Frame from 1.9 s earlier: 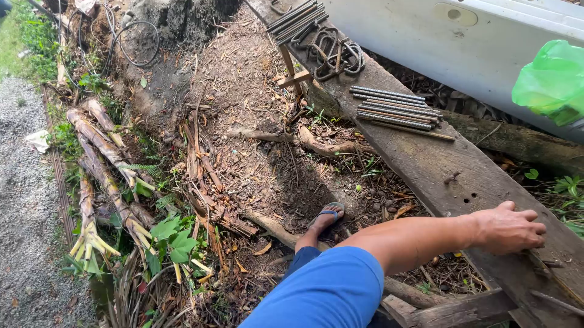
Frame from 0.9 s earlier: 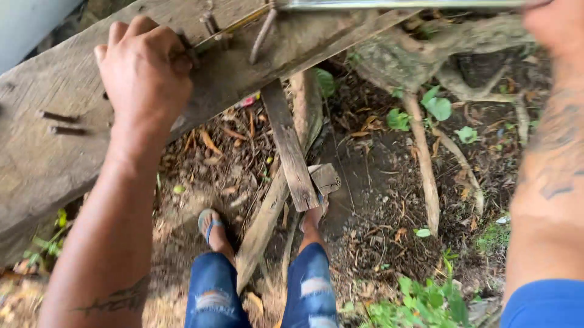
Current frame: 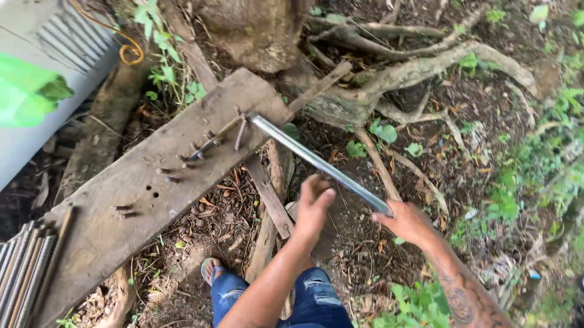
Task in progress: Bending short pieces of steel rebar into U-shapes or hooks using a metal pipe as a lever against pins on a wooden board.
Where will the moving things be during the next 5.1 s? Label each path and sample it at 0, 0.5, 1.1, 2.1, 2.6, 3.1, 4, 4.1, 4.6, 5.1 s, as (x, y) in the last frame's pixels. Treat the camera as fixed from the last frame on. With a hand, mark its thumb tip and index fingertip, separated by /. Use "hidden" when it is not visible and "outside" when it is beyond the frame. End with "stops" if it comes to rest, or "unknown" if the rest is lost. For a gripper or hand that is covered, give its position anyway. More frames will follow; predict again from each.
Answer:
shiny metal pipe: (324, 168) (329, 164) (331, 166) (337, 183) (277, 228) (237, 215) (229, 226) (229, 225) (251, 216) (254, 215)
left hand: (329, 191)/(317, 174) (343, 162)/(342, 163) (347, 167)/(346, 168) (389, 205)/(383, 216) (277, 292)/(266, 297) (238, 293)/(234, 285) (218, 307)/(199, 303) (215, 307)/(195, 302) (249, 298)/(233, 296) (244, 294)/(230, 309)
right hand: (374, 216)/(386, 218) (383, 214)/(396, 215) (384, 220)/(397, 219) (397, 263)/(401, 265) outside (246, 291)/(231, 293) (215, 244)/(216, 253) (214, 244)/(215, 253) (241, 239)/(245, 247) (232, 231)/(241, 243)

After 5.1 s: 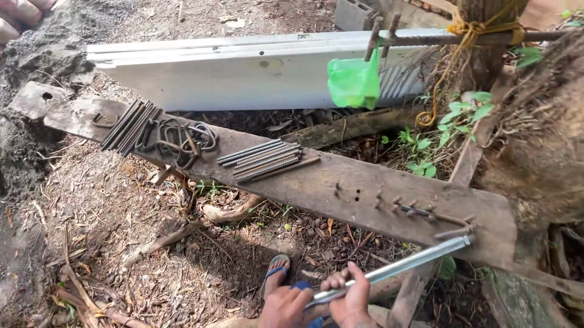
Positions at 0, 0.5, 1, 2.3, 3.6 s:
shiny metal pipe: (383, 273) (388, 263) (365, 264) (345, 299) (382, 313)
short rebar piece: (443, 217) (443, 217) (443, 217) (468, 204) hidden
left hand: (321, 308)/(306, 302) (295, 293)/(300, 285) (300, 323)/(302, 302) outside outside
right hand: (351, 263)/(348, 277) (351, 254)/(345, 267) (349, 256)/(347, 268) (501, 199)/(511, 202) (436, 173)/(440, 176)

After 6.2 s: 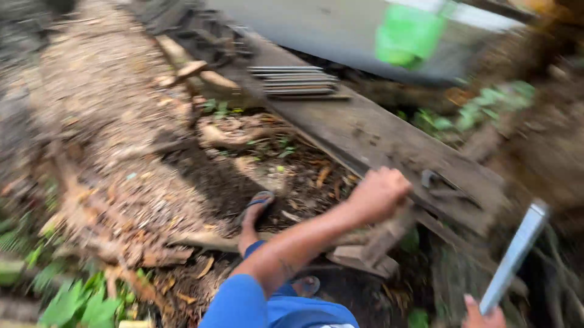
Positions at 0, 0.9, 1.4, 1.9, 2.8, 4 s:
shiny metal pipe: (509, 264) (506, 293) (541, 271) (520, 262) (519, 266) (522, 252)
short rebar piece: (447, 187) (462, 184) (470, 184) (473, 180) (458, 170) (455, 167)
left hand: (399, 202)/(403, 191) (439, 173)/(446, 171) (446, 172)/(452, 170) (451, 173)/(458, 172) (420, 175)/(436, 149) (421, 176)/(431, 152)
right hand: (470, 296)/(480, 305) (512, 314)/(516, 318) (550, 286)/(555, 281) (535, 275)/(533, 277) (516, 277)/(529, 283) (531, 264)/(531, 254)

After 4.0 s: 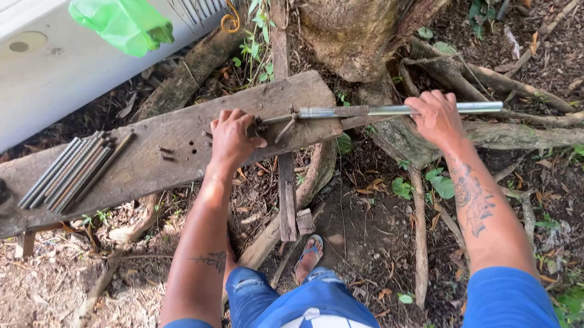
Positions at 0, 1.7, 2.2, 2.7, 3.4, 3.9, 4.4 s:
shiny metal pipe: (400, 110) hidden (399, 148) (362, 196) (351, 192) (333, 195) (330, 198)
left hand: (266, 147)/(254, 120) (262, 146)/(269, 93) (265, 147)/(271, 95) (267, 146)/(281, 109) (263, 145)/(273, 112) (258, 146)/(271, 117) (255, 145)/(269, 114)

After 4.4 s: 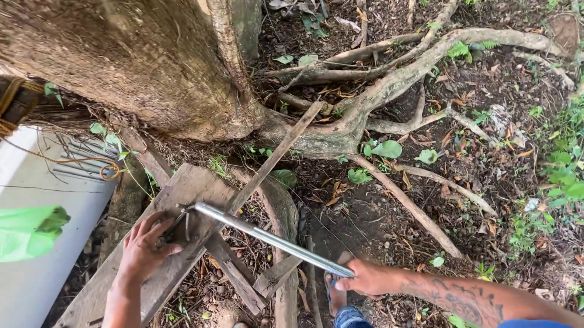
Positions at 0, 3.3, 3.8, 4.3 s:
shiny metal pipe: (274, 241) hidden hidden (254, 290)
short rebar piece: (177, 220) (208, 206) (193, 208) (207, 211)
left hand: (181, 253)/(173, 219) (205, 242)/(192, 215) (190, 241)/(177, 214) (251, 273)/(237, 260)

